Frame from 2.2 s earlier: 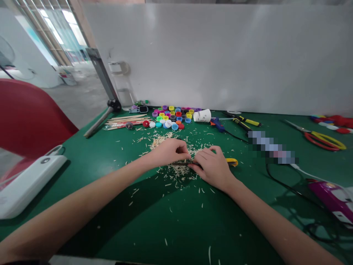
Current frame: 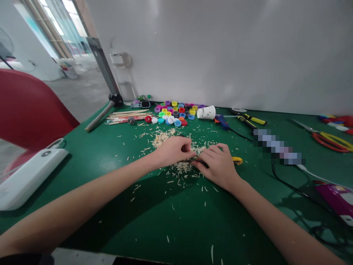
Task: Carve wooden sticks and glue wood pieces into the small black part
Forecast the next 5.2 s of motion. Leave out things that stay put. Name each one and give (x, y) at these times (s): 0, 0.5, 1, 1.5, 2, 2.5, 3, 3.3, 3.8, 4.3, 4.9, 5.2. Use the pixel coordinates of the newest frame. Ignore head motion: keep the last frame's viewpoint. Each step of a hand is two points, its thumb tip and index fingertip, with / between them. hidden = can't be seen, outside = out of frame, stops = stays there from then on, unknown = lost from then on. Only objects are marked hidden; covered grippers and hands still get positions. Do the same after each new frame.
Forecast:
yellow utility knife: (234, 160) (230, 126) (206, 134) (197, 128) (201, 127) (202, 126) (201, 127) (201, 126) (200, 127) (201, 127) stops
thin wooden stick with frayed tip: (195, 154) (191, 156) (186, 158) (214, 189) hidden hidden hidden hidden hidden hidden hidden hidden
left hand: (194, 153)/(186, 154) (191, 132)/(183, 137) (202, 162)/(193, 161) (226, 185)/(212, 182) (233, 213)/(220, 202) (232, 208)/(220, 198) (234, 208)/(220, 198) (234, 206)/(219, 196) (234, 211)/(218, 198) (233, 205)/(216, 194) (227, 200)/(212, 190) (226, 203)/(212, 192)
right hand: (195, 160)/(200, 162) (240, 96)/(233, 109) (219, 111)/(215, 118) (209, 105)/(207, 112) (215, 104)/(211, 109) (218, 102)/(213, 107) (216, 101)/(212, 108) (215, 103)/(212, 109) (214, 101)/(211, 108) (214, 102)/(209, 109) (216, 101)/(213, 109) (216, 100)/(213, 107)

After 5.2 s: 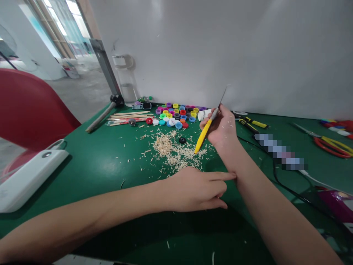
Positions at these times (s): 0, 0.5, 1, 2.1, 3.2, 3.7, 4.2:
yellow utility knife: (205, 130) (202, 129) (208, 126) (204, 124) (227, 132) (241, 166) (241, 164)
thin wooden stick with frayed tip: hidden hidden (227, 214) (238, 216) (198, 152) (191, 152) (196, 155)
left hand: (228, 209)/(213, 197) (231, 207)/(217, 196) (243, 210)/(222, 208) (247, 200)/(231, 200) (201, 150)/(194, 150) (192, 152)/(189, 149) (195, 154)/(192, 153)
right hand: (218, 104)/(215, 111) (212, 101)/(208, 111) (221, 98)/(217, 108) (213, 92)/(209, 105) (235, 102)/(228, 117) (199, 166)/(205, 167) (198, 161)/(206, 163)

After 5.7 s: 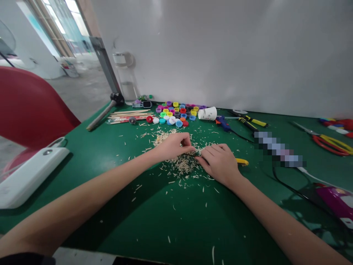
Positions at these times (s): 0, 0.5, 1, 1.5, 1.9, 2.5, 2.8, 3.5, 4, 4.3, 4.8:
yellow utility knife: (239, 161) (237, 158) (236, 159) (237, 160) (237, 159) stops

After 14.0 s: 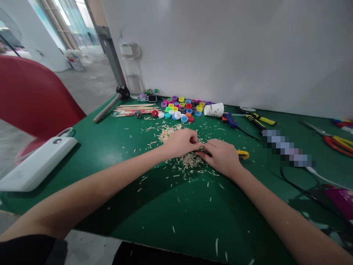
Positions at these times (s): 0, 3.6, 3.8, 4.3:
yellow utility knife: (240, 153) (247, 149) (236, 147) (252, 161)
right hand: (198, 152)/(207, 154) (248, 151)/(250, 158) (233, 148)/(239, 151) (208, 156)/(213, 159)

